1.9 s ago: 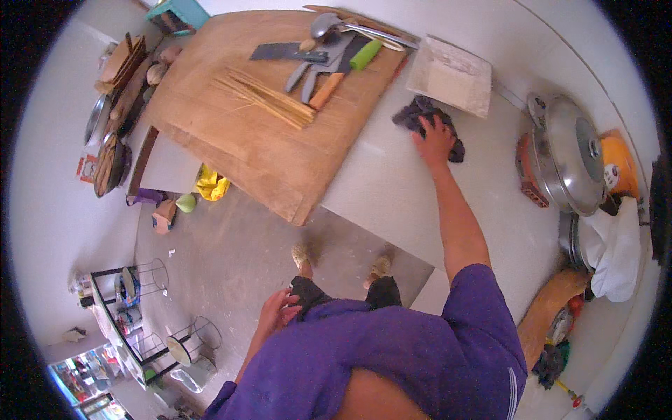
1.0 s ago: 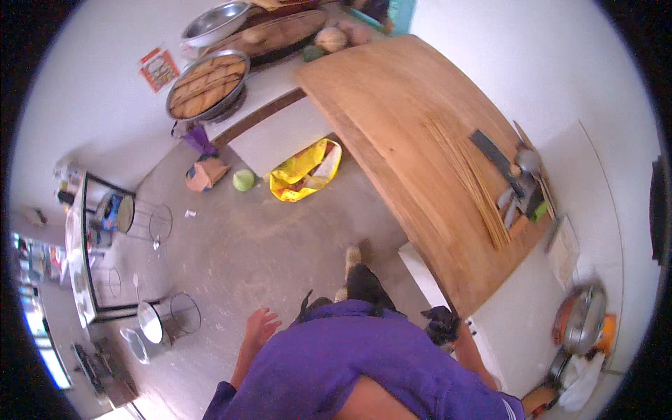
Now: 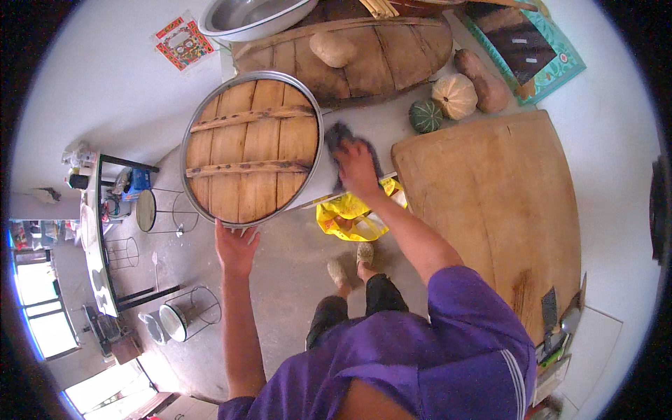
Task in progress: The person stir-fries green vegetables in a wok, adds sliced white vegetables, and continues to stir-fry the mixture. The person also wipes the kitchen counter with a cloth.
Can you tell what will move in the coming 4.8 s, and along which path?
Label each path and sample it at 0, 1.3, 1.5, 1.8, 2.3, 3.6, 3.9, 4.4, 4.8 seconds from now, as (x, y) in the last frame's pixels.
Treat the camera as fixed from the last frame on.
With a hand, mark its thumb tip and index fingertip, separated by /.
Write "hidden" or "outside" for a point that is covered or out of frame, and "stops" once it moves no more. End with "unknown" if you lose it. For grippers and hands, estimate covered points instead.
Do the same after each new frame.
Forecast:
dark gray cloth: (349, 150) (347, 170) stops
long reddish-brown squash: (482, 81) (482, 81) (476, 80) (482, 83) (483, 27) (471, 38) stops
tan ribbed pumpkin: (455, 97) (455, 97) (455, 97) (455, 97) (455, 97) (488, 91) (547, 107) (364, 192) (347, 198)
small round green squash: (425, 115) (425, 115) (425, 115) (425, 115) (425, 115) (425, 115) (425, 115) (425, 115) (465, 99)
left hand: (217, 220)/(231, 211) (425, 150)/(420, 120) (445, 142)/(443, 112) (442, 170)/(443, 146) (443, 179)/(445, 158) (483, 88)/(463, 73) (492, 88)/(482, 90) (332, 161)/(367, 157) (308, 174)/(344, 157)
right hand: (345, 168)/(338, 154) (489, 86)/(510, 65) (474, 83)/(489, 59) (474, 82)/(486, 63) (474, 20)/(478, 8) (497, 96)/(489, 96) (566, 132)/(547, 112) (435, 137)/(448, 95) (452, 117)/(467, 91)

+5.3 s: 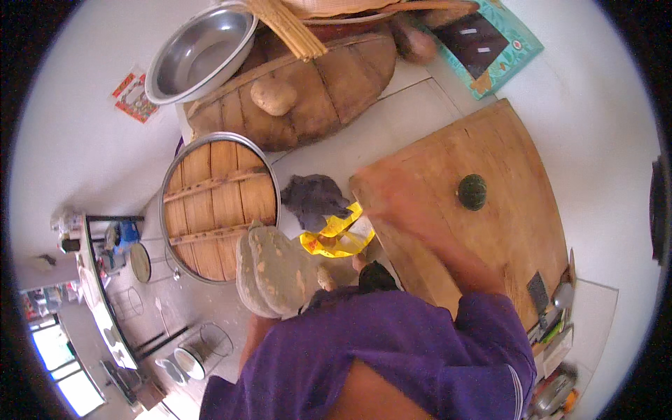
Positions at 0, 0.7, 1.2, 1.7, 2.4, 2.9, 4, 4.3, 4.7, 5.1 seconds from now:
dark gray cloth: (315, 198) (458, 96) (417, 116) (467, 100) (410, 97) hidden (402, 86) (440, 70) (418, 95) (358, 156)
right hand: (375, 211)/(372, 175) (450, 93)/(454, 80) (423, 121)/(424, 111) (451, 109)/(449, 99) (416, 99)/(409, 86) (394, 59)/(393, 54) (411, 87)/(404, 79) (439, 73)/(441, 62) (410, 102)/(406, 87) (356, 156)/(350, 155)

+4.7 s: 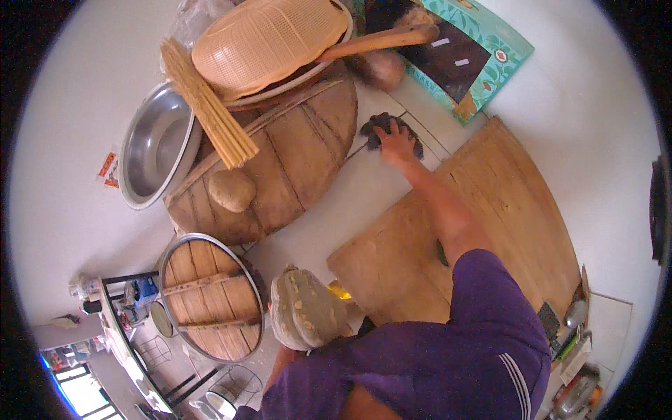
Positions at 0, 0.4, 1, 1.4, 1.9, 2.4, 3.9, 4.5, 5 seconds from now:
dark gray cloth: (392, 134) (335, 223) (413, 154) (338, 218) (309, 299) (291, 255) (303, 269) (344, 172) (315, 157)
tan ribbed pumpkin: hidden hidden hidden hidden hidden hidden (213, 371) (233, 377) (236, 377)
right hand: (384, 145)/(377, 128) (333, 225)/(327, 223) (410, 162)/(411, 149) (323, 221)/(331, 213) (316, 289)/(303, 283) (288, 250)/(281, 246) (304, 273)/(289, 264) (353, 165)/(331, 149) (330, 169)/(312, 159)

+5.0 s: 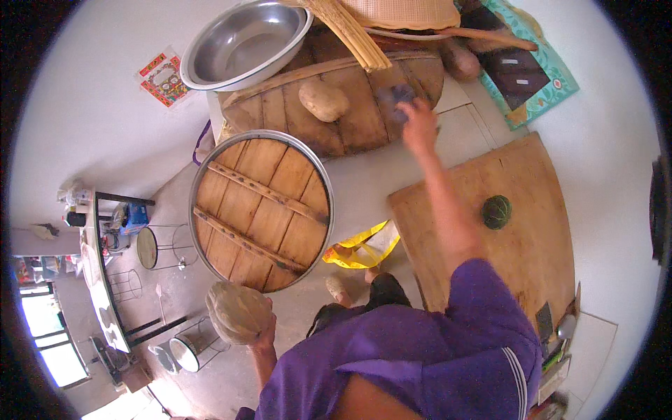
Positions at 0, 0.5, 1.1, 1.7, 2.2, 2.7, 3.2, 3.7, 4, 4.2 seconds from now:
dark gray cloth: (403, 106) (359, 175) (351, 210) (470, 276) (445, 218) (405, 242) (385, 253) (366, 261) (367, 264) (413, 246)
tan ribbed pumpkin: (239, 313) (236, 306) (297, 286) (457, 134) stops
small round green squash: (496, 212) (496, 212) (496, 212) (496, 212) (496, 212) (494, 211) (479, 96) (468, 93) stops
left hand: (233, 316)/(241, 299) (229, 316)/(238, 293) (260, 284)/(281, 260) (444, 107)/(449, 126) (451, 130)/(436, 122) (415, 243)/(420, 228) (400, 262)/(397, 241) (386, 263)/(379, 249) (384, 275)/(385, 259) (286, 302)/(298, 283)
right hand: (412, 121)/(400, 107) (363, 185)/(354, 171) (355, 225)/(350, 219) (479, 282)/(472, 268) (452, 235)/(452, 213) (479, 229)/(500, 196) (477, 111)/(494, 88) (461, 99)/(467, 82) (383, 285)/(377, 246) (416, 246)/(418, 224)

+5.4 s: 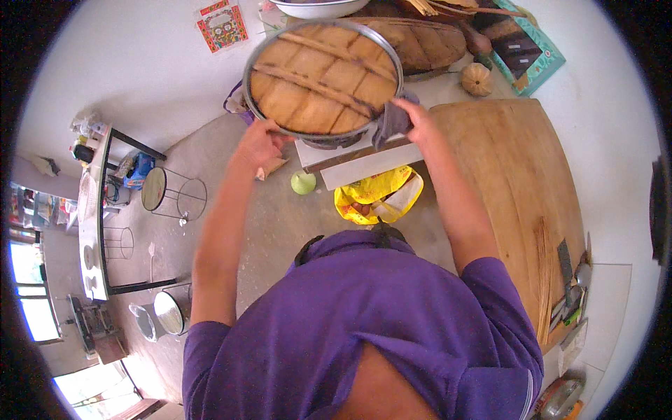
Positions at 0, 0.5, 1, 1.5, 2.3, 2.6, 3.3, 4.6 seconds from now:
dark gray cloth: (395, 120) (420, 34) (407, 120) (410, 104) (363, 154) (341, 179) (256, 145) (250, 131)
metal basin with round wooden lid: (322, 79) (306, 11) (332, 92) (328, 101) (330, 96) stops
left hand: (278, 124)/(282, 119) (233, 44)/(245, 39) (291, 139)/(295, 129) (293, 158)/(288, 144) (270, 144)/(279, 134) (256, 137)/(267, 126) (237, 121)/(248, 123) (288, 88)/(302, 87)
right hand: (394, 96)/(391, 95) outside (402, 102)/(398, 99) (403, 103)/(407, 85) (378, 155)/(383, 140) (340, 173)/(344, 155) (258, 156)/(265, 139) (241, 141)/(258, 129)

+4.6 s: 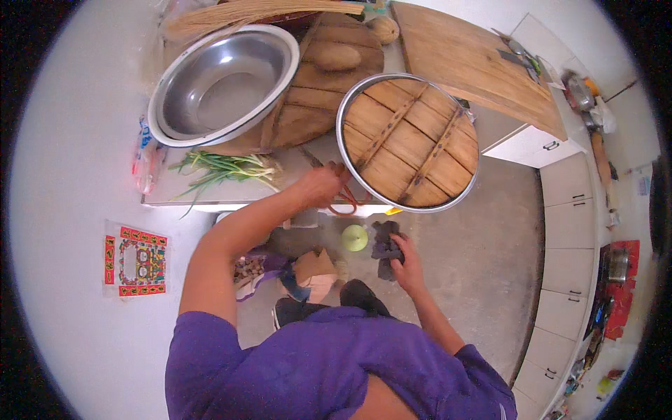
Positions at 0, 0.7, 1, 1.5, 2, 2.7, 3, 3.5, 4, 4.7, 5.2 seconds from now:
dark gray cloth: (386, 248) (332, 161) (319, 207) (337, 157) (373, 209) (369, 262) (352, 267) (345, 254) (330, 197) (257, 177) (193, 201)
red-handled scissors: (333, 187) (227, 239) (231, 241) (258, 206) (325, 172) (333, 161) stops
bunch of green onions: (228, 168) (228, 168) (228, 168) (228, 168) (228, 168) (228, 168) (227, 168) (233, 169) (234, 180) (187, 305) (186, 322)
left hand: (332, 191)/(344, 174) (226, 250)/(222, 226) (228, 251)/(228, 225) (255, 218)/(255, 196) (325, 181)/(318, 162) (251, 196)/(253, 174) (262, 175)/(270, 161) (254, 167)/(259, 158) (250, 178)/(252, 172) (197, 303)/(189, 290) (198, 317)/(189, 307)
right hand: (394, 260)/(392, 235) (329, 163)/(328, 147) (332, 217)/(321, 204) (322, 162)/(327, 147) (375, 227)/(378, 213) (375, 279)/(379, 258) (358, 284)/(360, 263) (354, 273)/(354, 250) (340, 215)/(341, 193) (266, 184)/(261, 168) (200, 203)/(189, 192)

